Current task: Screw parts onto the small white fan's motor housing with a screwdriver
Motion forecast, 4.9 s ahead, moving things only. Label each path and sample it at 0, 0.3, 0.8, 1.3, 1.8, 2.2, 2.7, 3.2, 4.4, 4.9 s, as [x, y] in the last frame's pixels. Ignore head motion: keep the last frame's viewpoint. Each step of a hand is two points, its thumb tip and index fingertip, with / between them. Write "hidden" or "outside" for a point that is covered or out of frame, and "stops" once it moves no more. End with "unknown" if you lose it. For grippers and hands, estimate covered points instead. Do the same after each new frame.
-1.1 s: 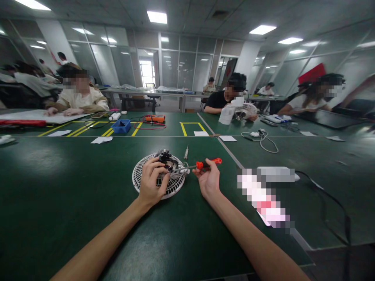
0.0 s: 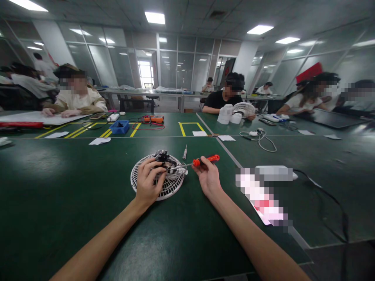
left hand: [163, 172]/[165, 170] [162, 171]/[164, 169] [166, 172]/[162, 161] [167, 169]/[154, 152] [166, 167]/[153, 152] [166, 167]/[153, 153] [167, 166]/[152, 152] [169, 167]/[160, 146] [169, 164]/[155, 149] [168, 164]/[154, 150]
right hand: [200, 155]/[204, 159] [198, 155]/[202, 159] [195, 156]/[200, 160] [205, 156]/[209, 159] [204, 156]/[209, 160] [203, 155]/[208, 160] [208, 157]/[208, 162] [206, 158]/[207, 162] [206, 162]/[209, 165] [206, 161]/[209, 163]

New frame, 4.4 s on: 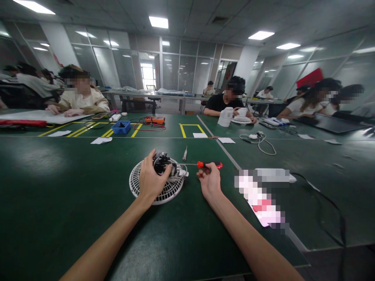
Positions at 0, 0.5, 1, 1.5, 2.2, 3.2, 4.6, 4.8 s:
right hand: [206, 163]/[208, 166] [206, 163]/[209, 165] [206, 162]/[208, 163] [206, 159]/[206, 162] [207, 159]/[208, 161] [205, 159]/[206, 162] [201, 158]/[206, 161] [201, 157]/[205, 162]

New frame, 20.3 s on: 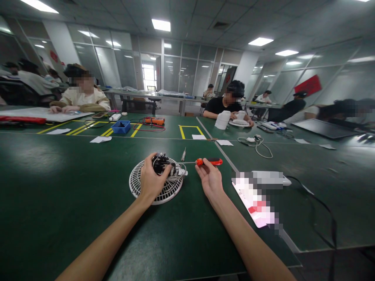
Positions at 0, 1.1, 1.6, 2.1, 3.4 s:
orange and black screwdriver: [199, 162] [199, 165] [199, 164] [202, 170] [198, 163]
white fan grille with motor: [156, 180] [158, 180] [158, 180] [157, 179] [138, 183]
left hand: [169, 165]/[157, 153] [170, 166]/[154, 151] [169, 166]/[153, 151] [168, 165]/[154, 151] [144, 168]/[134, 153]
right hand: [202, 158]/[207, 160] [202, 158]/[206, 162] [204, 156]/[207, 162] [201, 157]/[201, 162] [198, 171]/[194, 162]

